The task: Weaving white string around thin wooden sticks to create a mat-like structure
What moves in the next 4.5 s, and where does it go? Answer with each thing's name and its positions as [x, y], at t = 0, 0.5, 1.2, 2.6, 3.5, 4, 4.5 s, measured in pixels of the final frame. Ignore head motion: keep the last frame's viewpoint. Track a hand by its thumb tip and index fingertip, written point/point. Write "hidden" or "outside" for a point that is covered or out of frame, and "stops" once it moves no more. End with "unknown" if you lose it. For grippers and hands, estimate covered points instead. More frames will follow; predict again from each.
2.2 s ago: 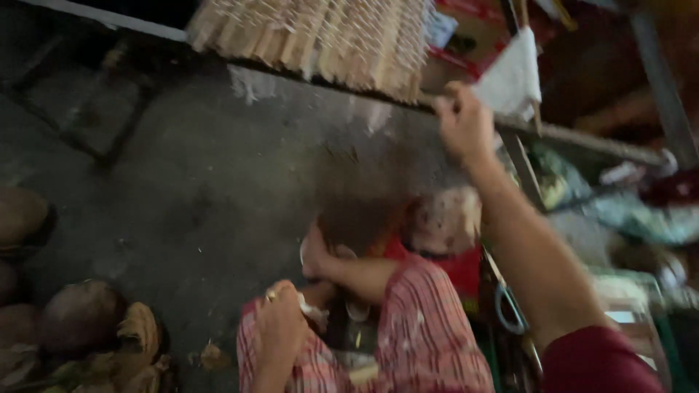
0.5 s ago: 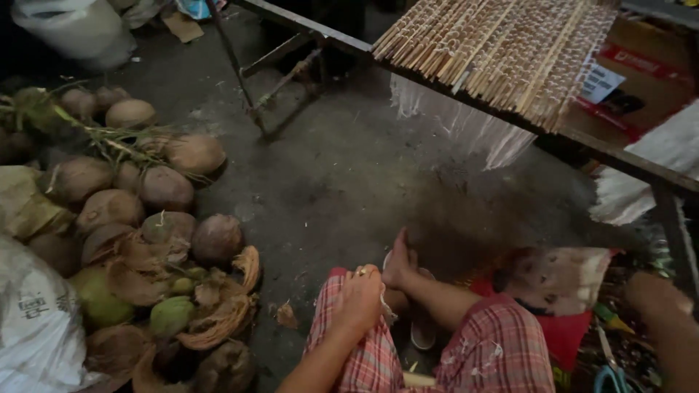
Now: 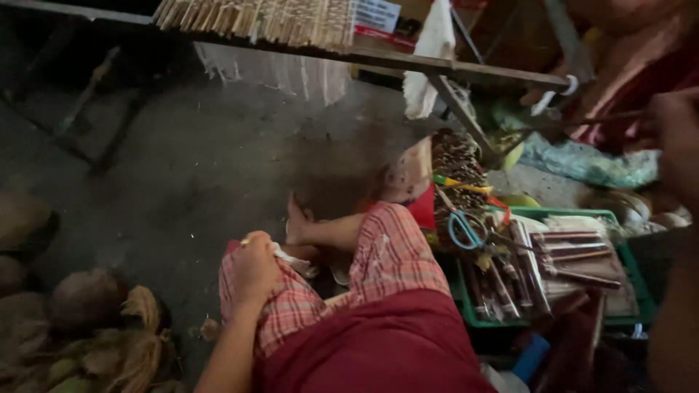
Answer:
dark thin wooden stick: hidden [417, 201] [352, 256] [376, 300] [444, 107] [478, 10] [444, 70]
small white string bundle: [293, 260] [307, 273] [309, 275] [361, 282] [402, 150] [477, 8] [456, 85]
light wooden stick draped with white strings: [429, 60] [429, 60] [429, 60] [429, 60] [429, 60] [429, 60] [428, 12]
left hand: [269, 249]/[267, 248] [280, 253]/[282, 259] [238, 256]/[239, 245] [325, 286]/[330, 279] [338, 293]/[345, 290] [342, 292]/[346, 291] [346, 276]/[352, 276]

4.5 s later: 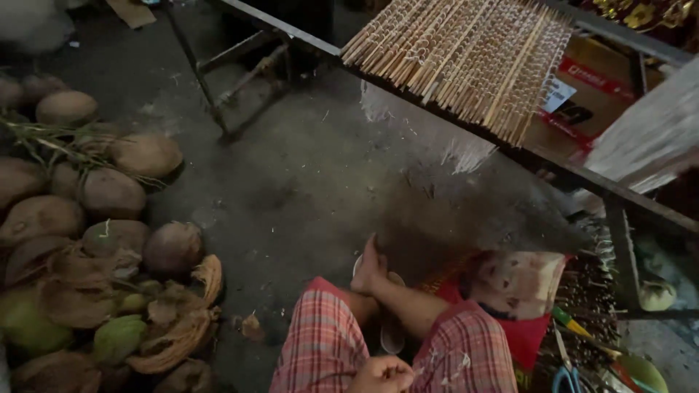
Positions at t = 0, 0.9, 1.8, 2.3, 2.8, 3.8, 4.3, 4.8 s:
dark thin wooden stick: [646, 214] [486, 340] [464, 281] [463, 281] [456, 275] [404, 374] [370, 354] [377, 352]
small white string bundle: [655, 240] outside outside outside outside outside outside outside
light wooden stick draped with white strings: [650, 136] outside outside outside outside outside outside outside
left hand: [408, 374]/[414, 376] [289, 383]/[308, 353] outside/[328, 392] outside/[316, 384] outside/[290, 365] [158, 351]/[179, 353] [151, 342]/[169, 338] outside/[145, 384]
right hand: [372, 233]/[373, 243] outside outside outside outside outside outside outside

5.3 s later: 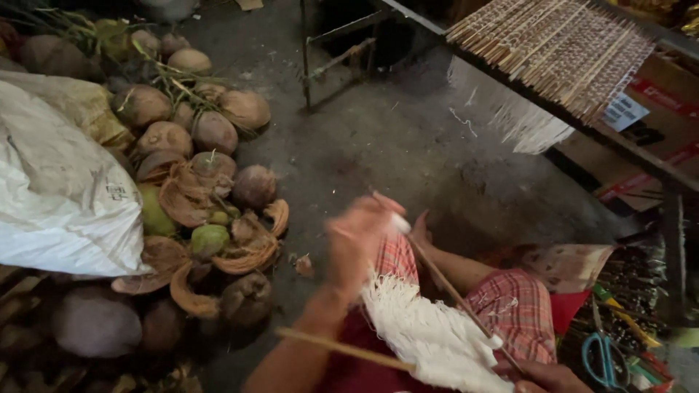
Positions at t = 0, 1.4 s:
light wooden stick draped with white strings: [431, 341] outside
left hand: [396, 221]/[405, 221] [474, 268]/[464, 273]
right hand: [515, 378]/[497, 367] [436, 181]/[441, 203]

